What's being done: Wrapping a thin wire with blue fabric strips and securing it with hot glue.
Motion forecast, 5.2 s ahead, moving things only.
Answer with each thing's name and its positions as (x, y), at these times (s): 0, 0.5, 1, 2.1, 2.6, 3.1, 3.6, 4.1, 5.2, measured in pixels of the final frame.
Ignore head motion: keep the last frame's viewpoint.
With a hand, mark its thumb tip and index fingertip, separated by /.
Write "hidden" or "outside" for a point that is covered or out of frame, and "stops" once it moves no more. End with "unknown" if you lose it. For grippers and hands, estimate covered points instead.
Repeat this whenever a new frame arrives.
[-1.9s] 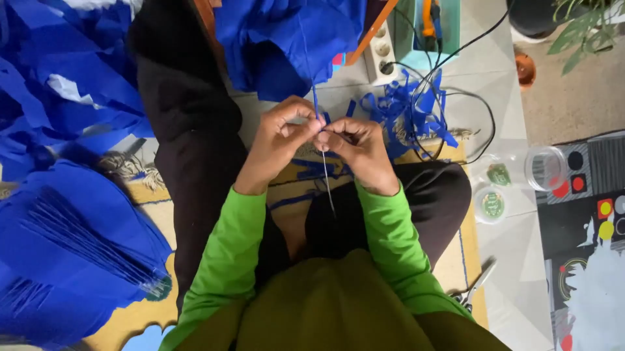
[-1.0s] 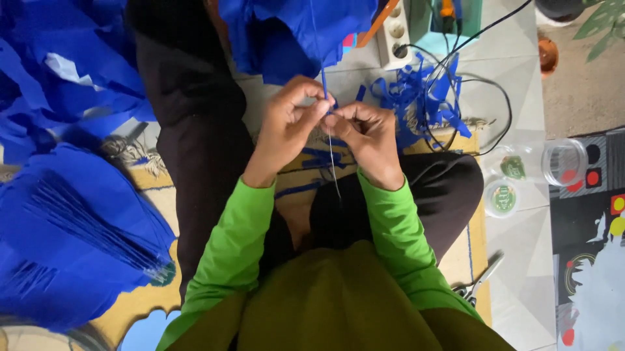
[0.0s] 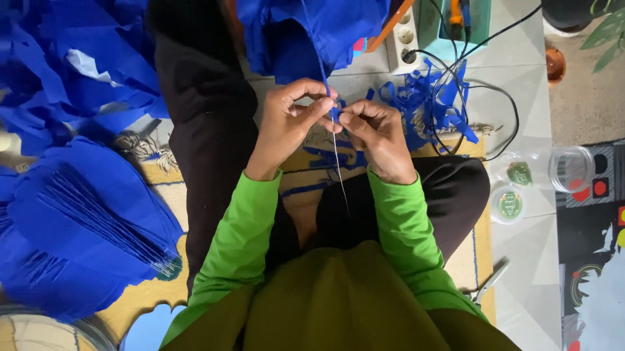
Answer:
thin wire partly wrapped in blue fabric: (331, 105) (312, 85) (295, 84) (296, 90) (299, 91) (302, 93) stops
blue fabric strip: (337, 115) (340, 97) (336, 93) (325, 90) (326, 94) (326, 99) stops
orange hot glue gun: hidden outside outside (377, 137) (376, 144) (375, 144) (376, 148) (381, 149) (375, 156)
left hand: (336, 99)/(338, 95) (316, 87)/(313, 93) (298, 89)/(296, 89) (300, 90)/(303, 84) (303, 93)/(307, 84) (307, 94)/(309, 85) stops
right hand: (343, 111)/(337, 121) outside outside (363, 148)/(378, 159) (361, 159)/(373, 160) (361, 158)/(374, 158) (365, 162)/(384, 156) stops

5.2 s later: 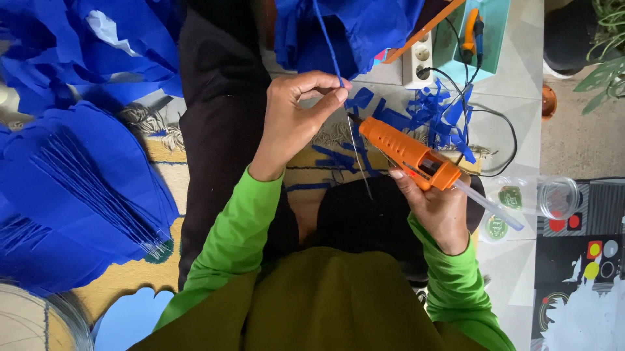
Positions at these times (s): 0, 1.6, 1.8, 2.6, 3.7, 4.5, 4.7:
thin wire partly wrapped in blue fabric: (343, 88) (270, 61) (300, 80) (327, 90) (359, 108) (346, 110) (343, 110)
blue fabric strip: (361, 98) (296, 74) (332, 92) (359, 93) (364, 125) (357, 129) (354, 129)
orange hot glue gun: (409, 154) outside outside hidden hidden hidden hidden
left hand: (348, 90)/(349, 83) (277, 69)/(273, 63) (303, 81)/(301, 80) (333, 95)/(336, 90) (366, 114)/(367, 116) (353, 116)/(348, 117) (348, 115)/(344, 114)
right hand: (387, 166)/(404, 159) outside unknown

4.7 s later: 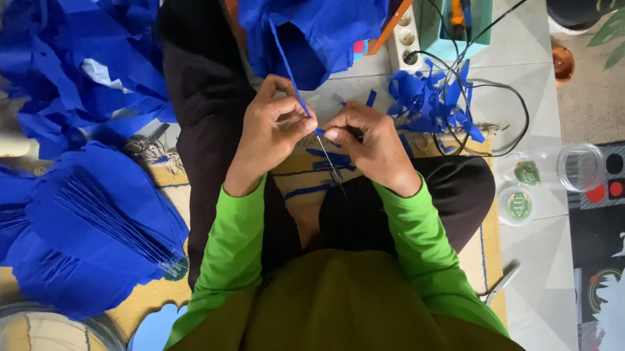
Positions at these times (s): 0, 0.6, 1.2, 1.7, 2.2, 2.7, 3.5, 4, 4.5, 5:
thin wire partly wrapped in blue fabric: (309, 115) (319, 101) (318, 95) (315, 100) (317, 92) (323, 99) (315, 99) (309, 100) (318, 95) (327, 99)
blue fabric strip: (321, 132) (334, 115) (329, 113) (329, 117) (332, 117) (334, 118) (331, 119) (329, 118) (350, 132) (340, 121)
left hand: (316, 118)/(311, 118) (326, 104)/(317, 112) (327, 99)/(322, 80) (323, 103)/(321, 92) (323, 94)/(314, 96) (328, 101)/(335, 92) (326, 108)/(326, 110) (318, 103)/(319, 108) (327, 99)/(317, 100) (332, 101)/(337, 92)
right hand: (331, 122)/(327, 131) (344, 114)/(338, 115) (340, 116)/(330, 116) (337, 116)/(328, 117) (344, 115)/(335, 116) (343, 113)/(335, 117) (340, 113)/(335, 121) (337, 114)/(337, 119) (339, 121)/(335, 119) (348, 119)/(343, 125)

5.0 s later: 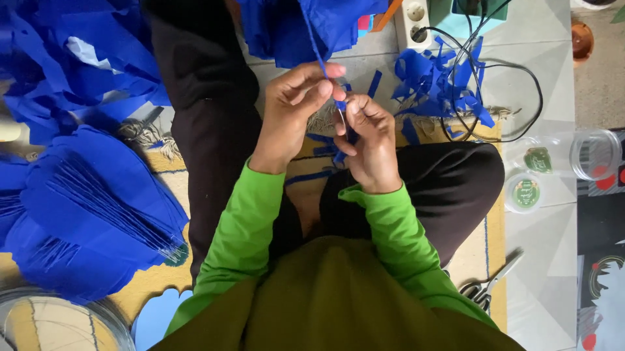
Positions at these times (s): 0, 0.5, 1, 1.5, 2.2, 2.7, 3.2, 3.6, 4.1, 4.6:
blue fabric strip: (342, 106) (351, 103) (356, 121) (345, 110) (340, 108) (360, 121) (352, 121) (360, 121) (362, 118) (339, 100)
left hand: (333, 84)/(339, 74) (329, 83)/(329, 80) (330, 79)/(323, 76) (338, 94)/(345, 89) (333, 88)/(332, 91) (336, 80)/(337, 78) (333, 81)/(336, 74) (339, 85)/(338, 72) (336, 82)/(337, 62) (334, 84)/(337, 93)
right hand: (350, 104)/(345, 111) (348, 103)/(343, 104) (347, 106)/(341, 102) (355, 106)/(342, 115) (352, 102)/(347, 115) (352, 106)/(349, 100) (351, 103)/(348, 98) (347, 104)/(346, 102) (352, 102)/(346, 105) (345, 105)/(340, 98)

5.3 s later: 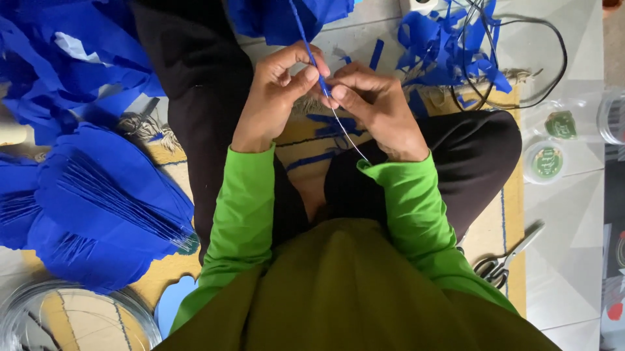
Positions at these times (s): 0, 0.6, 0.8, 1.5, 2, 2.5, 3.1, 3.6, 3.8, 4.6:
thin wire partly wrapped in blue fabric: (319, 76) (307, 85) (314, 86) (342, 92) (334, 92) (333, 81) (349, 86) (349, 85) (347, 81) (354, 72)
blue fabric strip: (327, 93) (343, 71) (343, 77) (345, 103) (338, 105) (351, 99) (356, 95) (355, 89) (358, 92) (368, 102)
left hand: (324, 68)/(328, 74) (297, 53)/(300, 63) unknown
right hand: (333, 90)/(324, 93) (360, 90)/(353, 91) (477, 85)/(474, 89) (350, 106)/(349, 107) (343, 106)/(337, 105) (339, 99)/(338, 93) (349, 96)/(351, 117) (350, 92)/(351, 106) (352, 92)/(346, 95) (352, 92)/(358, 97)

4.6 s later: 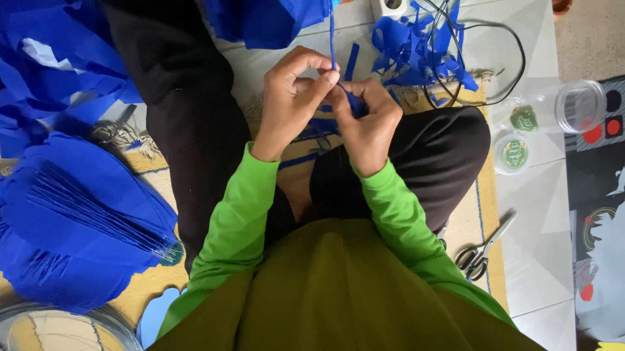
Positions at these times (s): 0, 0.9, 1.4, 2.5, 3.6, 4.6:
thin wire partly wrapped in blue fabric: (334, 68) (332, 71) (338, 89) (342, 80) (340, 85) (345, 86)
left hand: (336, 73)/(336, 71) (341, 72)/(329, 82) (342, 89)/(346, 93) (339, 83)/(353, 77) (347, 85)/(350, 87) (347, 88)/(351, 87)
right hand: (333, 88)/(339, 94) (335, 93)/(340, 95) (339, 97)/(346, 117) (342, 89)/(341, 97) (341, 94)/(341, 106) (345, 93)/(343, 103)

